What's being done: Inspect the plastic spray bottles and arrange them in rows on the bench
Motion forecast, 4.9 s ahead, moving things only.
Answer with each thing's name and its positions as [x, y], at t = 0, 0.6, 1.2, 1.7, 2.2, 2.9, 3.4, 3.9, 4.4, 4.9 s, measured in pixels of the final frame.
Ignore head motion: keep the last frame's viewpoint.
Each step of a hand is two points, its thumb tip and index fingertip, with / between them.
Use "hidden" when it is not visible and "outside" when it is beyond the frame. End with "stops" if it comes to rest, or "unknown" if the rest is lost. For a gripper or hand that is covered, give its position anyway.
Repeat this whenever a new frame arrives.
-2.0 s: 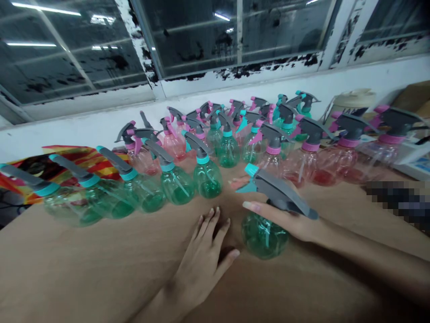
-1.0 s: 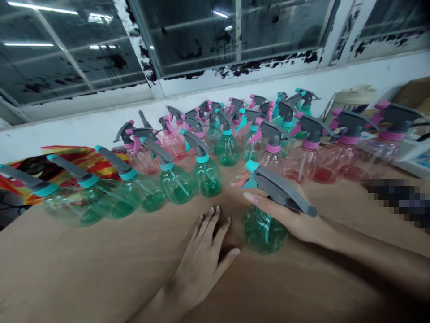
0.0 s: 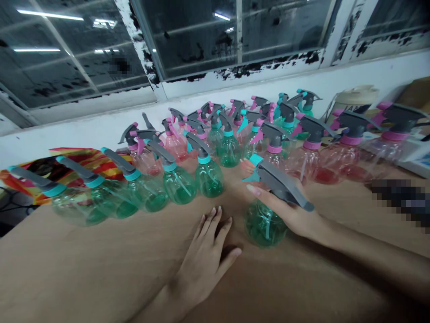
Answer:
green spray bottle with teal trigger: [268, 210] [269, 211] [273, 215] [272, 219] [269, 216] [239, 174] [236, 170] [240, 166] stops
pink spray bottle with grey head: [273, 157] [273, 157] [273, 157] [273, 157] [273, 157] [273, 157] [273, 157] [270, 161] [290, 190] [310, 221]
right hand: [250, 190]/[251, 190] [251, 190]/[246, 182] [250, 192]/[253, 193] [258, 215]/[268, 206] [270, 228]/[280, 205] [235, 178]/[250, 164] [245, 177]/[255, 158] [266, 164]/[279, 150] [283, 200]/[299, 181] [299, 214]/[290, 173]

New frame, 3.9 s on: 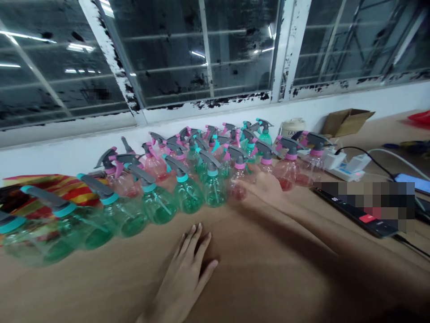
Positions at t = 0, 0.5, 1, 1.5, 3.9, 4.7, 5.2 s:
pink spray bottle with grey head: [239, 178] [252, 200] [261, 221] [257, 217] [248, 212] stops
right hand: [236, 180]/[247, 167] [249, 209]/[261, 192] [256, 217]/[249, 186] [251, 200]/[246, 198] [241, 202]/[244, 204] [234, 197]/[231, 195] [234, 197]/[235, 202]

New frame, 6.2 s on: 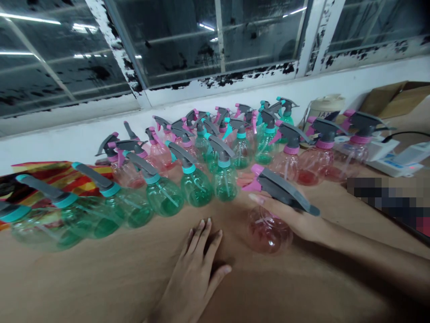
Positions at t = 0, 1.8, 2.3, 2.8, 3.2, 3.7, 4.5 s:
pink spray bottle with grey head: [271, 219] [271, 220] [279, 235] [287, 254] [287, 257] [265, 185] [262, 169]
left hand: [229, 266]/[222, 233] [228, 266]/[222, 233] [228, 266]/[221, 233] [228, 264]/[221, 233] [228, 263]/[221, 233] [227, 262]/[220, 233] [222, 259]/[219, 229]
right hand: [255, 197]/[248, 192] [252, 199]/[247, 195] [250, 211]/[258, 218] [268, 240]/[256, 197] [285, 244]/[277, 205] [262, 177]/[266, 169] [292, 162]/[292, 159]

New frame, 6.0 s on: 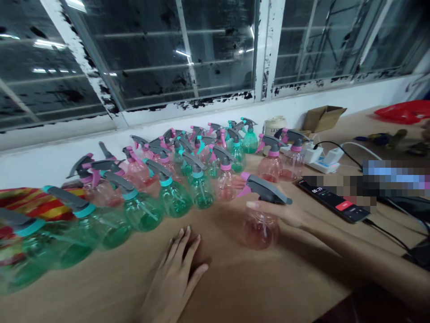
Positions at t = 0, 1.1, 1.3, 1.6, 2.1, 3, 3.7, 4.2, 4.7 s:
pink spray bottle with grey head: [260, 218] [257, 220] [258, 222] [260, 224] [260, 222] [251, 226] stops
right hand: [247, 205]/[247, 200] [249, 200]/[246, 208] [250, 202]/[245, 203] [252, 203]/[252, 210] [248, 203]/[245, 204] [243, 201]/[238, 206] [239, 206]/[237, 206] [238, 206]/[239, 210] [241, 206]/[242, 205]

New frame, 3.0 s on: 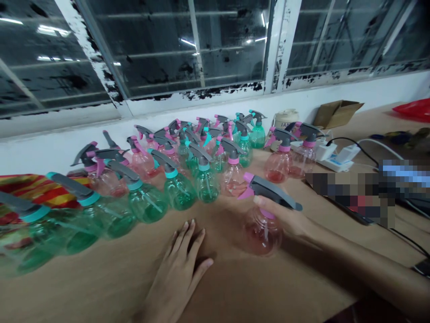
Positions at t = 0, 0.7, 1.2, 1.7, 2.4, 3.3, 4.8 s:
right hand: [253, 196]/[247, 201] [248, 201]/[245, 201] [246, 201]/[248, 205] [250, 201]/[251, 200] stops

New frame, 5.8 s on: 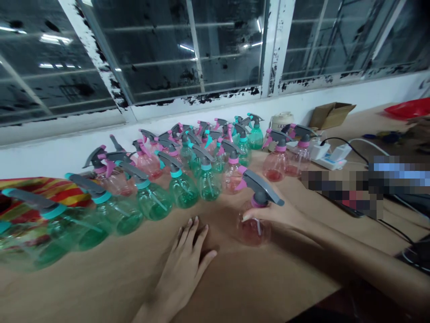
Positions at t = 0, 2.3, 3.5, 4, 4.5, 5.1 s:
reddish-pink spray bottle with grey head: [277, 161] [277, 158] hidden [245, 222] [239, 220] [220, 216]

